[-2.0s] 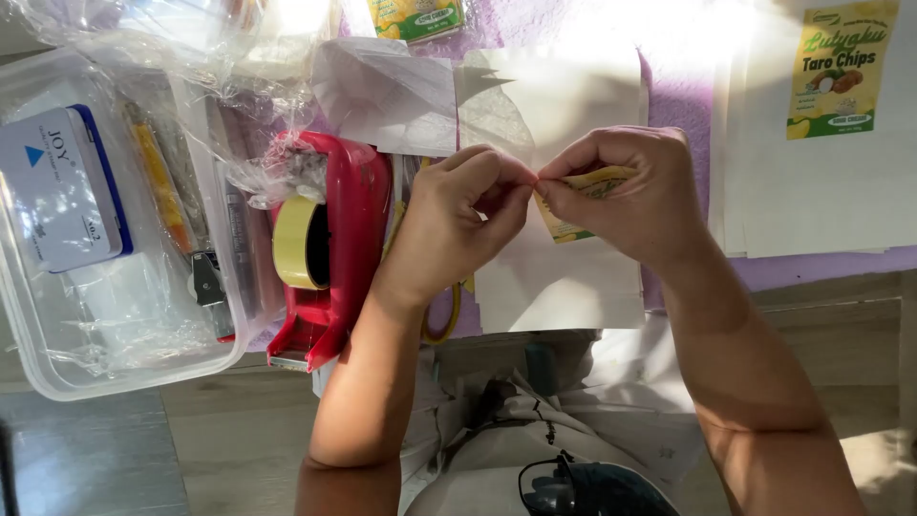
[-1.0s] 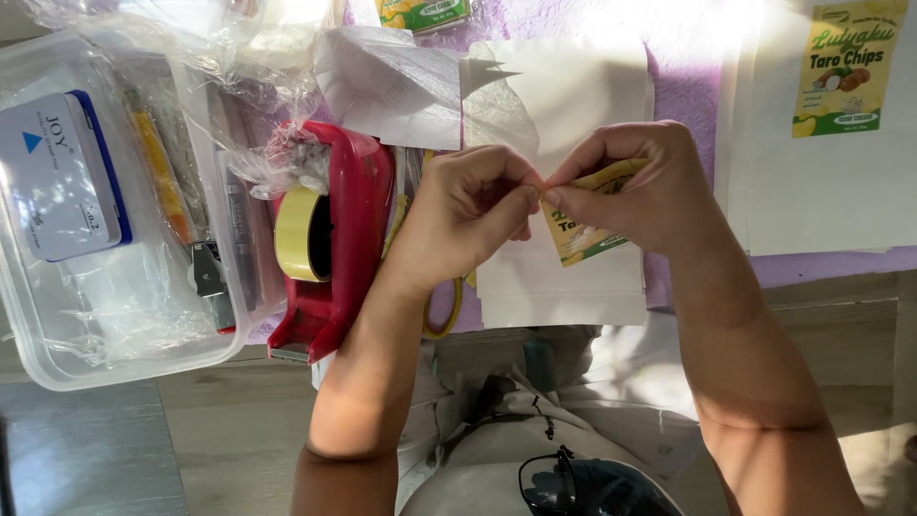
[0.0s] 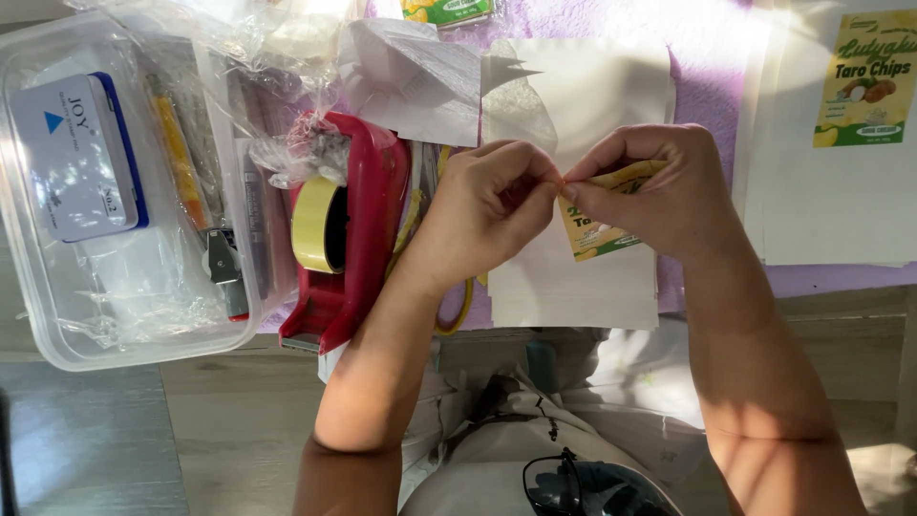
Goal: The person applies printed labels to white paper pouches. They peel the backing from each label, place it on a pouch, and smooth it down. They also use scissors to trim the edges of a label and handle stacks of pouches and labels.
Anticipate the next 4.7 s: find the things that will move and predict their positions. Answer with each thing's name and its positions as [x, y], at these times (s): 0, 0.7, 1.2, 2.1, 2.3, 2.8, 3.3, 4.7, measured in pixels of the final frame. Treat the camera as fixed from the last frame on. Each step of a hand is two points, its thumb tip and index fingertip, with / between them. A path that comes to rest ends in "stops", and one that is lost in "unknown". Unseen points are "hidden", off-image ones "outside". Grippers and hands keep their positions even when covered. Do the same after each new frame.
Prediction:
yellow Taro Chips label: [605, 215] [607, 217] [588, 116] [548, 121] [572, 101] [584, 101] [589, 143] [577, 119]
left hand: [548, 181]/[555, 195] [552, 189]/[556, 195] [537, 174]/[534, 183] [541, 141]/[537, 146] [504, 128]/[511, 138] [536, 143]/[541, 110] [553, 156]/[558, 130] [534, 162]/[554, 123]
right hand: [578, 197]/[575, 183] [580, 202]/[577, 185] [574, 151]/[662, 75] [562, 146]/[556, 125] [588, 132]/[573, 108] [598, 141]/[584, 103] [588, 146]/[595, 122] [583, 154]/[591, 114]

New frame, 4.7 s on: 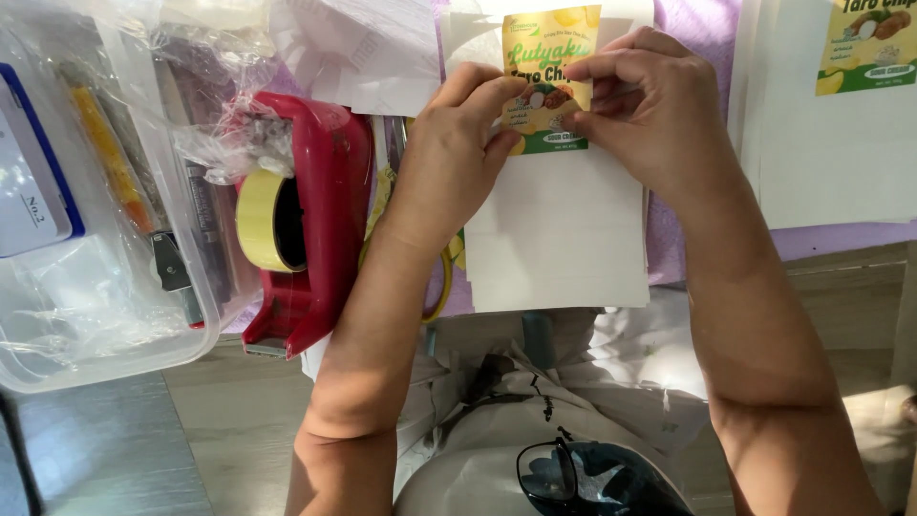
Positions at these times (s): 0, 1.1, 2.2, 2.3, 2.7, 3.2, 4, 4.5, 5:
yellow Taro Chips label: [550, 80] [553, 82] [549, 81] [548, 81] [546, 85] [544, 84] [548, 95] [552, 60] [542, 93]
white label backing paper: hidden hidden hidden hidden hidden hidden hidden [515, 90] [562, 230]
left hand: [506, 133]/[524, 87] [505, 135]/[528, 91] [506, 131]/[522, 90] [506, 123]/[526, 79] [500, 134]/[537, 62] [505, 130]/[540, 77] [492, 133]/[497, 152] [521, 115]/[528, 83] [524, 247]/[535, 264]
right hand: [560, 120]/[565, 74] [556, 122]/[570, 76] [562, 121]/[562, 74] [563, 123]/[562, 73] [561, 105]/[550, 48] [548, 67]/[527, 26] [576, 3]/[548, 3] outside/[541, 38] [551, 41]/outside

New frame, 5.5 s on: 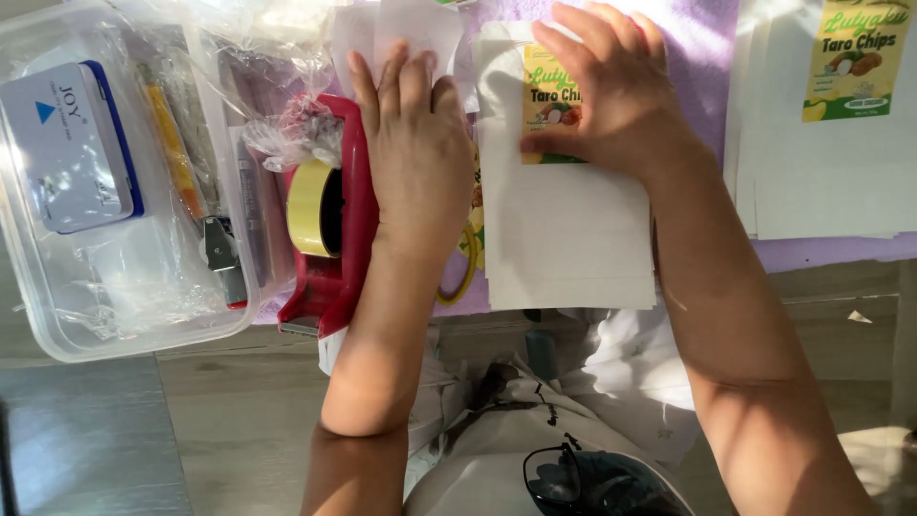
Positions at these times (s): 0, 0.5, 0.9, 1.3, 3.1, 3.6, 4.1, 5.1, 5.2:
yellow Taro Chips label: [559, 103] [561, 104] [564, 113] [580, 82] [851, 52] stops
white paper pouch: [567, 171] [570, 167] [569, 169] [588, 137] [834, 112] stops
yellow Taro Chips label: [451, 181] [451, 181] [451, 181] [451, 181] [451, 181] [451, 181] [451, 181] [463, 211] [461, 214]
left hand: [441, 95]/[446, 100] [495, 115]/[488, 40] [493, 111]/[492, 43] [514, 102]/[501, 67] [486, 130]/[492, 103] [415, 88]/[417, 45] [412, 91]/[415, 54] [441, 118]/[391, 43] [441, 115]/[393, 40]
right hand: [520, 153]/[538, 29] [590, 92]/outside [602, 94]/[646, 22] [666, 87]/[693, 19] [607, 103]/[579, 42] unknown

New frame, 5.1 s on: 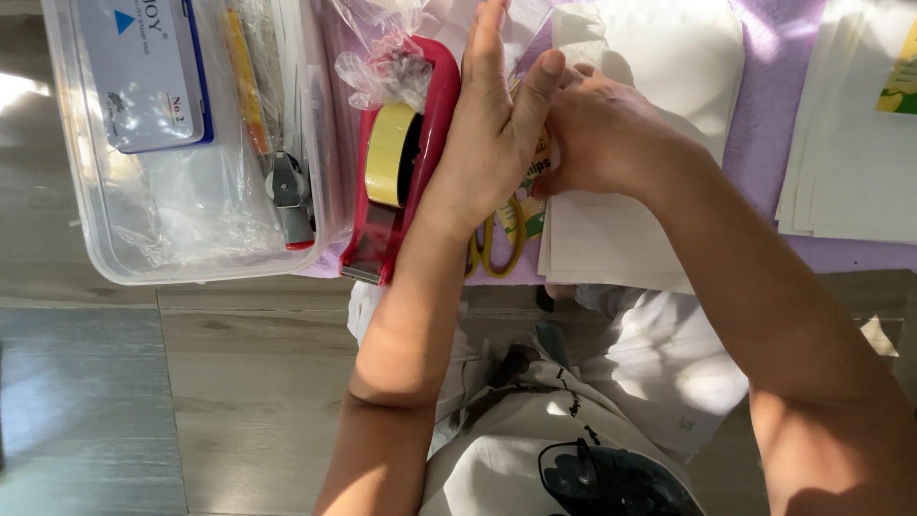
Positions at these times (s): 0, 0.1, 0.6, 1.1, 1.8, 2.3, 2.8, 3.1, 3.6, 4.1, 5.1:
yellow Taro Chips label: [533, 172] [531, 175] [535, 160] [535, 172] [578, 95] [579, 45] [632, 92] [668, 132] [685, 153] [699, 50] [645, 76]
yellow-handled scissors: [490, 212] [490, 212] [490, 212] [490, 212] [490, 212] [490, 212] [490, 212] [490, 212] [490, 212] [490, 212] [485, 246]
left hand: [549, 63]/outside [549, 60]/outside [551, 62]/outside [541, 56]/outside [554, 70]/[543, 7] [542, 49]/[547, 15] [624, 102]/[613, 52] [614, 105]/[617, 93] [627, 162]/[629, 137] [616, 135]/[607, 106] [492, 314]/[474, 242]
right hand: [531, 197]/[521, 133] [532, 195]/[518, 126] [530, 179]/[535, 126] [564, 129]/[555, 115] [629, 50]/[631, 30] [622, 79]/[638, 28] [675, 89]/[682, 71] [698, 123]/[698, 86] [713, 132]/[729, 68] [643, 95]/[650, 59] [607, 113]/[618, 75]

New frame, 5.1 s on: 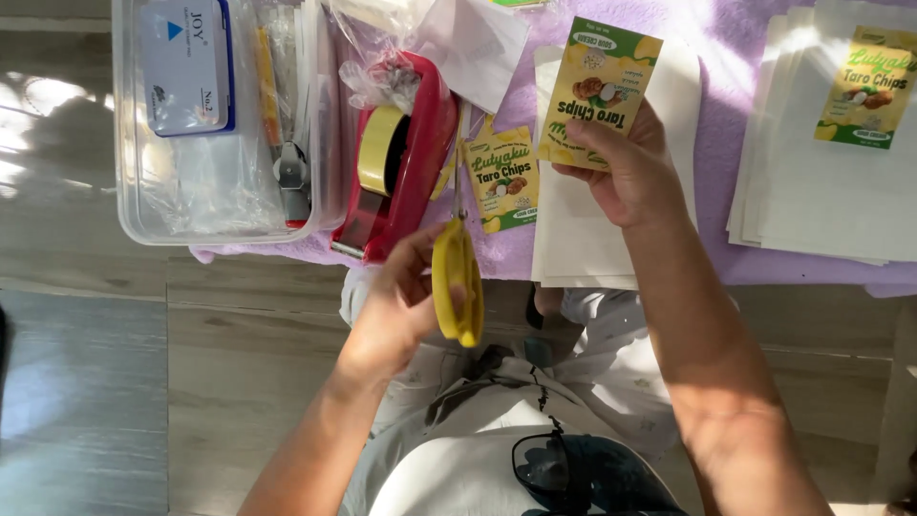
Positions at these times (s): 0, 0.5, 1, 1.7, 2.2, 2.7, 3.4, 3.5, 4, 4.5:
yellow Taro Chips label: [599, 95] [613, 92] [631, 90] [632, 91] [632, 91] [630, 92] [628, 93] [628, 92] [621, 100] [618, 99]
yellow-handled scissors: [457, 229] [477, 247] [519, 214] [521, 206] [523, 203] [524, 202] [522, 202] [522, 201] [526, 195] [527, 194]
left hand: [458, 286]/[452, 230] [500, 292]/[496, 264] [507, 262]/[499, 187] [515, 251]/[508, 180] [527, 240]/[517, 174] [531, 236]/[521, 180] [530, 234]/[520, 187] [530, 234]/[520, 187] [536, 227]/[521, 179] [538, 228]/[524, 183]
right hand: [571, 126]/[582, 95] [566, 131]/[592, 90] [569, 133]/[609, 97] [569, 133]/[612, 92] [569, 132]/[611, 92] [567, 131]/[609, 93] [568, 126]/[608, 89] [568, 127]/[606, 87] [557, 135]/[597, 93] [553, 137]/[594, 93]

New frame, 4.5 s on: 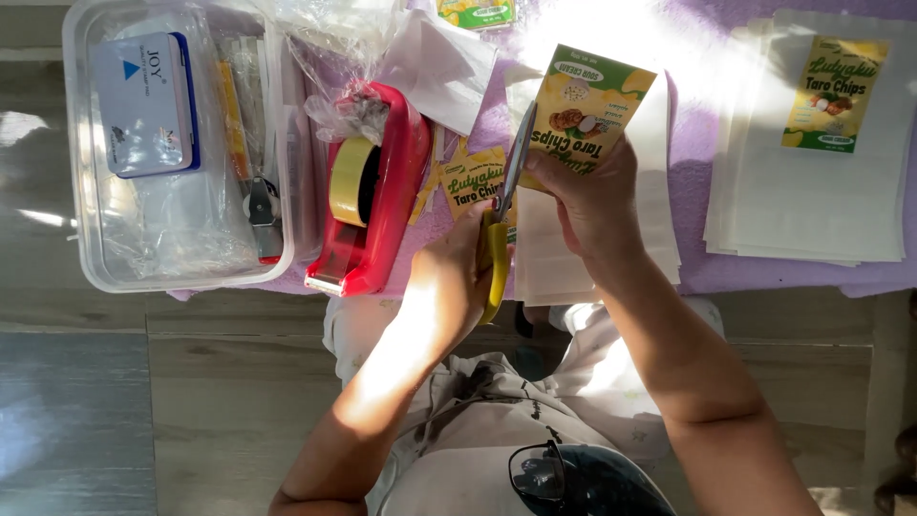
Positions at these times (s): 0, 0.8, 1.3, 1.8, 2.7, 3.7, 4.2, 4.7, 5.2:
yellow Taro Chips label: [585, 119] [572, 124] [558, 131] [551, 132] [574, 94] [605, 168] [602, 176] [600, 177] [595, 163]
yellow-handled scissors: [500, 218] [496, 209] [493, 201] [489, 197] [449, 195] [455, 216] stops
left hand: [514, 250]/[497, 205] [512, 243]/[490, 201] [510, 238]/[488, 185] [507, 231]/[489, 182] [457, 234]/[436, 200] [562, 134]/[573, 137] [559, 143]/[563, 153] [554, 151]/[561, 154] [553, 144]/[555, 142]
right hand: [522, 159]/[561, 114] [503, 173]/[540, 123] [496, 179]/[527, 136] [491, 183]/[521, 138] [595, 117]/[621, 95] [578, 138]/[597, 127] [570, 149]/[578, 143] [573, 154]/[573, 144] [564, 139]/[567, 137]

